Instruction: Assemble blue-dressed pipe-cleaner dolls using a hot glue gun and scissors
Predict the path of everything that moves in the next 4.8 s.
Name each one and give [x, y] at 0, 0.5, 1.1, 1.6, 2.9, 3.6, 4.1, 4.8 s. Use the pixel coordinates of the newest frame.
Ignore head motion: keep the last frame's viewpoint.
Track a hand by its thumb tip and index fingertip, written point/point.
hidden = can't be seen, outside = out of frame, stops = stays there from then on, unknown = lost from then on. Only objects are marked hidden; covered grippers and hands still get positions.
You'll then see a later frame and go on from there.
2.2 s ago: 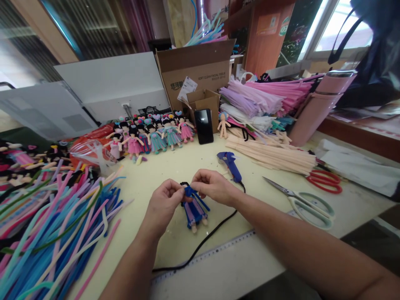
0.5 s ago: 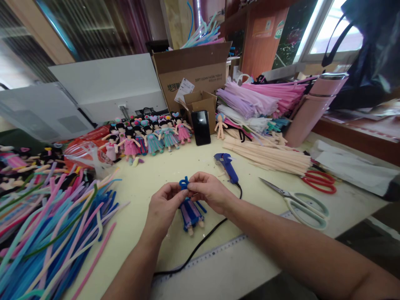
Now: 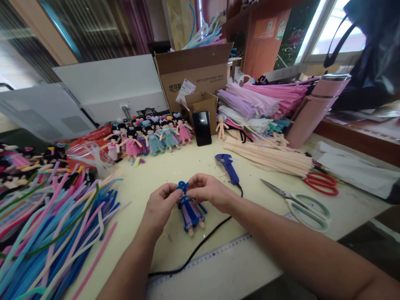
left hand: [184, 190]/[183, 193] [190, 193]/[186, 197] [187, 190]/[183, 196] [185, 190]/[179, 195] [187, 192]/[182, 187] [187, 190]/[182, 185] [186, 189]/[179, 185] [186, 191]/[184, 185]
right hand: [185, 195]/[189, 188] [188, 186]/[191, 186] [187, 190]/[187, 184] [188, 188]/[186, 183] [188, 192]/[186, 179] [191, 186]/[191, 175] [189, 187]/[187, 182] [190, 187]/[187, 182]

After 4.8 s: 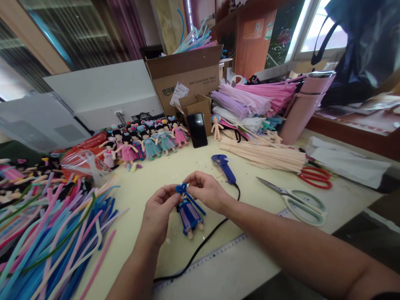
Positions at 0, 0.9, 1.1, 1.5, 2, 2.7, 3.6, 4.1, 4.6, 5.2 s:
left hand: [183, 194]/[180, 188] [182, 192]/[179, 186] [181, 192]/[179, 186] [182, 193]/[179, 188] [184, 194]/[183, 188] [184, 194]/[181, 194] [181, 192]/[181, 188] [177, 190]/[179, 189] [184, 195]/[182, 199] [180, 191]/[180, 196]
right hand: [187, 190]/[184, 185] [186, 191]/[185, 184] [186, 192]/[185, 187] [182, 192]/[182, 191] [184, 192]/[184, 192] [185, 193]/[187, 194] [186, 195]/[184, 190] [187, 196]/[187, 195] [186, 198]/[186, 196] [182, 196]/[181, 189]

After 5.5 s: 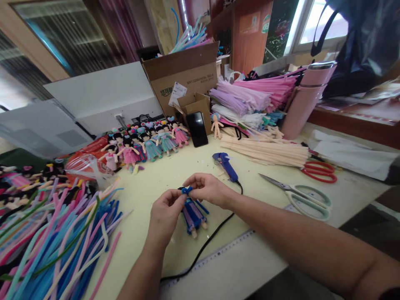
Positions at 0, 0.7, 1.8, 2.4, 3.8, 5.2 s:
blue pipe-cleaner bow: [186, 191] [181, 189] [184, 187] [186, 189] [175, 189] [183, 189]
left hand: [187, 195]/[185, 199] [185, 193]/[181, 201] [183, 191]/[184, 197] [186, 195]/[186, 198] [176, 194]/[172, 200] [185, 194]/[184, 198]
right hand: [189, 196]/[184, 188] [185, 194]/[189, 193] [187, 192]/[190, 189] [189, 194]/[191, 194] [185, 185]/[182, 187] [187, 189]/[188, 191]

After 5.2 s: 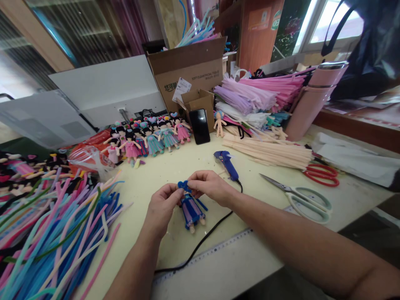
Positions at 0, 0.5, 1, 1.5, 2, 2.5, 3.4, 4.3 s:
blue pipe-cleaner bow: [183, 185] [185, 186] [186, 187] [185, 185] [183, 184] [183, 183] [177, 184] [166, 187]
left hand: [185, 189]/[184, 193] [187, 190]/[185, 195] [188, 191]/[186, 195] [183, 187]/[184, 194] [185, 189]/[182, 193] [182, 187]/[181, 192] [180, 188]/[178, 186] [171, 191]/[169, 191]
right hand: [187, 185]/[188, 187] [186, 185]/[187, 187] [188, 189]/[189, 190] [188, 184]/[190, 187] [184, 188]/[189, 191] [185, 188]/[188, 190] [194, 189]/[188, 188] [307, 216]/[284, 189]

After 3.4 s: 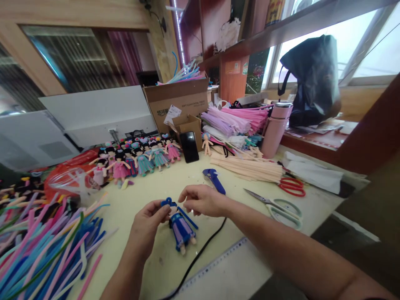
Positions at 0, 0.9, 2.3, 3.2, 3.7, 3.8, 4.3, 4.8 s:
blue pipe-cleaner bow: [169, 203] [159, 206] [153, 204] [154, 207] [156, 207] [155, 206] [156, 205] [180, 220]
pale green-handled scissors: [274, 207] [276, 211] [175, 217] [179, 217] [180, 216] [181, 214] [265, 208] [269, 207]
left hand: [172, 206]/[170, 205] [164, 210]/[161, 211] [155, 204]/[154, 208] [159, 206]/[157, 210] [161, 206]/[160, 211] [160, 206]/[158, 210] [161, 206]/[158, 208] [183, 224]/[184, 222]
right hand: [185, 207]/[180, 206] [283, 224]/[265, 201] [166, 229]/[164, 219] [163, 229]/[164, 219] [163, 226]/[165, 222] [165, 225]/[167, 218] [267, 215]/[261, 205] [193, 226]/[185, 220]

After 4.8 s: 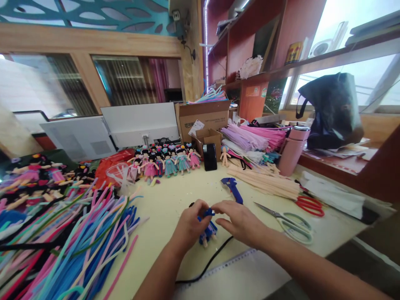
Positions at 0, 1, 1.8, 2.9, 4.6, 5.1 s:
blue pipe-cleaner bow: [208, 213] [206, 197] [220, 203] hidden hidden hidden
blue-dressed pipe-cleaner doll: [207, 230] [201, 218] [174, 203] [166, 208] [165, 211] [164, 211]
left hand: [210, 217]/[212, 215] [208, 211]/[201, 210] [181, 199]/[176, 198] [167, 196]/[171, 192] [163, 199]/[166, 196] [163, 199]/[166, 195]
right hand: [219, 220]/[211, 214] [209, 201]/[210, 198] [223, 206]/[224, 203] [219, 216]/[215, 218] [180, 184]/[181, 180] [193, 190]/[189, 189]

